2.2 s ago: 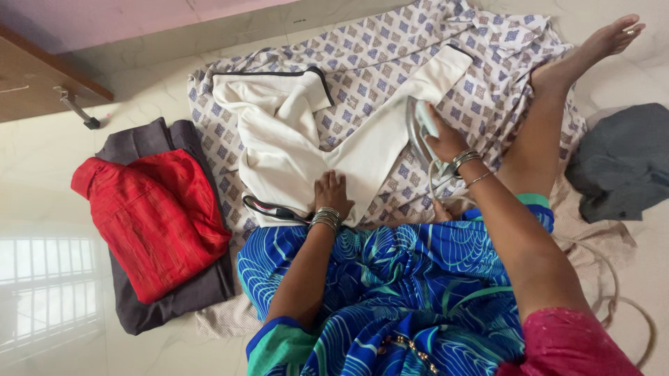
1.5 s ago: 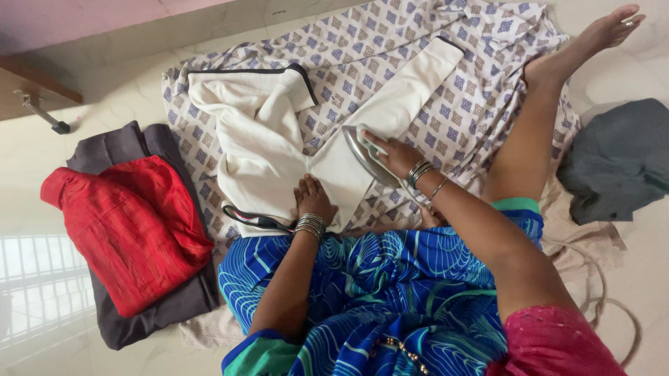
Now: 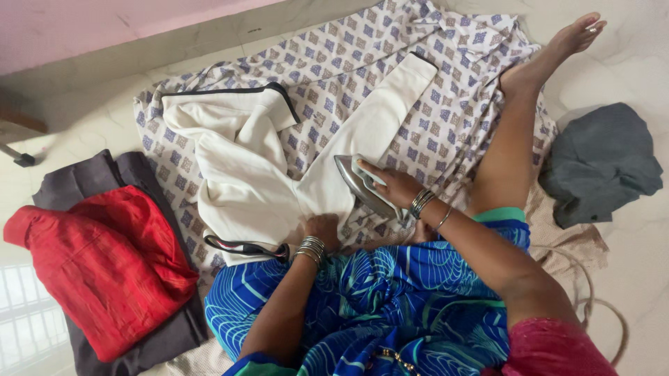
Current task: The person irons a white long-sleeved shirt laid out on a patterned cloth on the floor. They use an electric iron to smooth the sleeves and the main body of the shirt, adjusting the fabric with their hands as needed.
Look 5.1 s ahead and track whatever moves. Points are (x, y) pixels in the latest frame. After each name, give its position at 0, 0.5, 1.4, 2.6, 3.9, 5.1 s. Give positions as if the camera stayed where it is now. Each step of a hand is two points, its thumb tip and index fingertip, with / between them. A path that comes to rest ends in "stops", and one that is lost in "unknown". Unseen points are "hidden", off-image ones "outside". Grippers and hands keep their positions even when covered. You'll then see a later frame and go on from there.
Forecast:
electric iron: (367, 185) (406, 117) (415, 139) (413, 99) (438, 114) (430, 82)
left hand: (336, 240)/(333, 227) (335, 239)/(333, 230) (343, 230)/(340, 196) (341, 229)/(341, 196) (340, 233)/(340, 201) (335, 233)/(339, 192)
right hand: (374, 188)/(359, 163) (414, 119)/(408, 86) (417, 136)/(418, 98) (421, 92)/(430, 80) (442, 105)/(458, 97) (438, 71)/(451, 61)

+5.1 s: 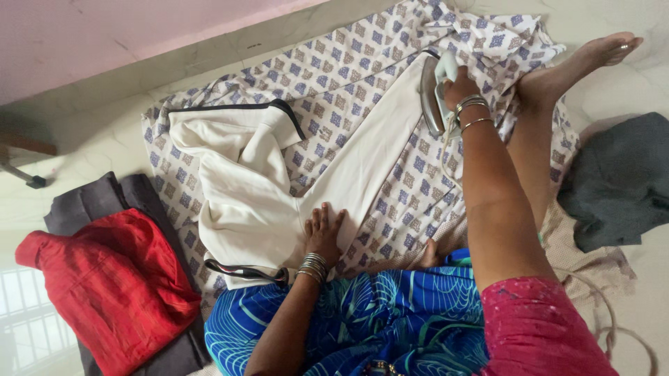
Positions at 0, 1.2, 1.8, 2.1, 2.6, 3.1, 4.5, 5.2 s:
electric iron: (439, 92) (373, 192) (438, 130) (434, 138) (440, 185) (417, 149) (334, 215) (354, 187)
left hand: (339, 250)/(343, 210) (340, 259)/(335, 247) (339, 256)/(337, 250) (338, 252)/(337, 248) (344, 252)/(337, 244) (353, 252)/(338, 246) (303, 209)/(308, 205) (318, 227)/(313, 206)
right hand: (448, 81)/(462, 70) (373, 189)/(372, 168) (443, 123)/(456, 112) (438, 133)/(451, 115) (439, 182)/(450, 161) (419, 142)/(431, 129) (331, 202)/(334, 204) (344, 166)/(347, 171)

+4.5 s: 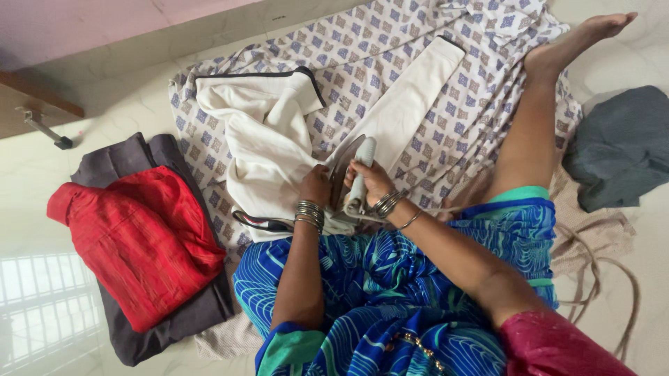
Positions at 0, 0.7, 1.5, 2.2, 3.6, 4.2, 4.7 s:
electric iron: (355, 175) (373, 151) (406, 103) (379, 150) (371, 149) (392, 108) (408, 113)
left hand: (323, 173)/(327, 170) (336, 191)/(331, 171) (340, 198)/(331, 170) stops
right hand: (353, 162)/(355, 166) (364, 130)/(367, 136) (400, 83)/(401, 88) (374, 131)/(374, 135) (361, 135)/(367, 134) (386, 92)/(389, 94) (409, 96)/(413, 96)

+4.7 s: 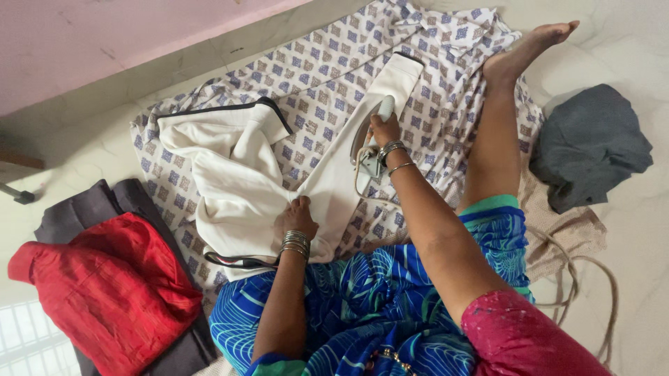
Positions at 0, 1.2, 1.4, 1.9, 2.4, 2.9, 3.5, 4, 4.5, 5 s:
electric iron: (374, 133) (370, 138) (372, 125) (377, 111) (379, 138) (361, 175) (369, 154) (381, 109) (395, 84) (407, 91)
left hand: (317, 226)/(306, 202) (328, 237)/(321, 224) (321, 228)/(321, 228) (322, 232)/(323, 230) (325, 233)/(325, 229) (322, 235)/(323, 231) (321, 243)/(320, 234) stops
right hand: (373, 117)/(377, 117) (366, 123)/(369, 122) (369, 110)/(373, 109) (374, 95)/(378, 96) (375, 117)/(378, 118) (353, 165)/(360, 161) (362, 145)/(372, 139) (376, 101)/(386, 95) (391, 73)/(403, 70) (403, 78)/(417, 71)

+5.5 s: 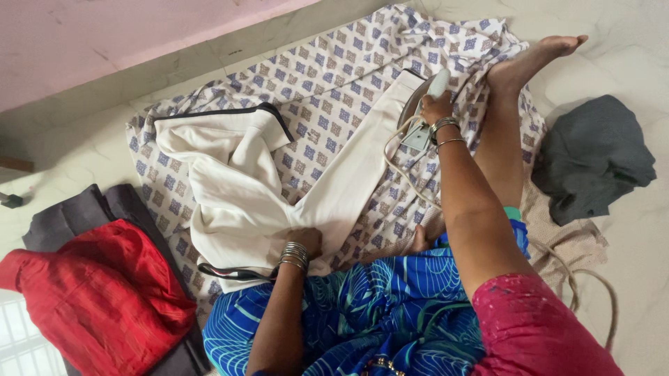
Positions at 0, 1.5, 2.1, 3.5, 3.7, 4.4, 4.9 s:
electric iron: (425, 109) (403, 67) (440, 99) (319, 231) (319, 228) (351, 169) (380, 140)
left hand: (317, 247)/(314, 243) (316, 247)/(314, 245) (317, 247)/(314, 242) (291, 222)/(291, 216) (291, 225)/(290, 219) (304, 234)/(282, 210) (303, 236)/(284, 211)
right hand: (422, 92)/(434, 90) (401, 49)/(418, 45) (437, 84)/(465, 70) (314, 236)/(314, 212) (319, 231)/(320, 202) (350, 165)/(356, 148) (381, 134)/(390, 119)

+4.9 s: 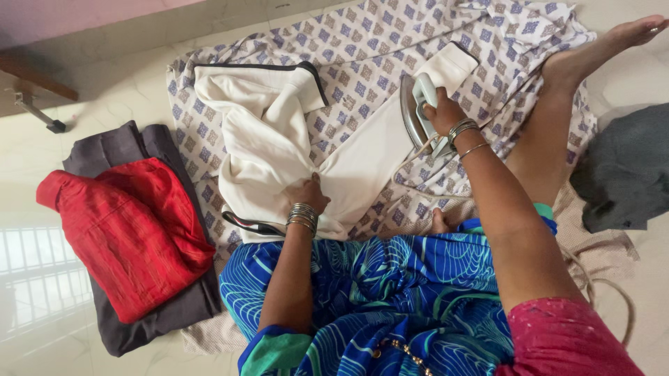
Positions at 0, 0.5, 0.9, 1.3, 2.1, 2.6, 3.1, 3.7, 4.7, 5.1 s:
electric iron: (423, 114) (456, 91) (465, 83) (446, 102) (357, 207) (368, 179) (398, 140) (441, 104) (484, 91) (493, 89)
left hand: (329, 200)/(314, 173) (329, 197)/(313, 169) (330, 197)/(312, 169) (331, 196)/(313, 170) (314, 179)/(316, 165) (324, 187)/(319, 167) (331, 203)/(321, 169) (331, 202)/(323, 167) (334, 203)/(324, 167) (337, 201)/(323, 168)
right hand: (425, 107)/(438, 93) (460, 82)/(476, 68) (472, 73)/(489, 63) (445, 98)/(458, 85) (359, 211)/(357, 189) (372, 179)/(374, 159) (403, 138)/(411, 121) (445, 99)/(457, 87) (489, 66)/(516, 61) (496, 78)/(500, 76)

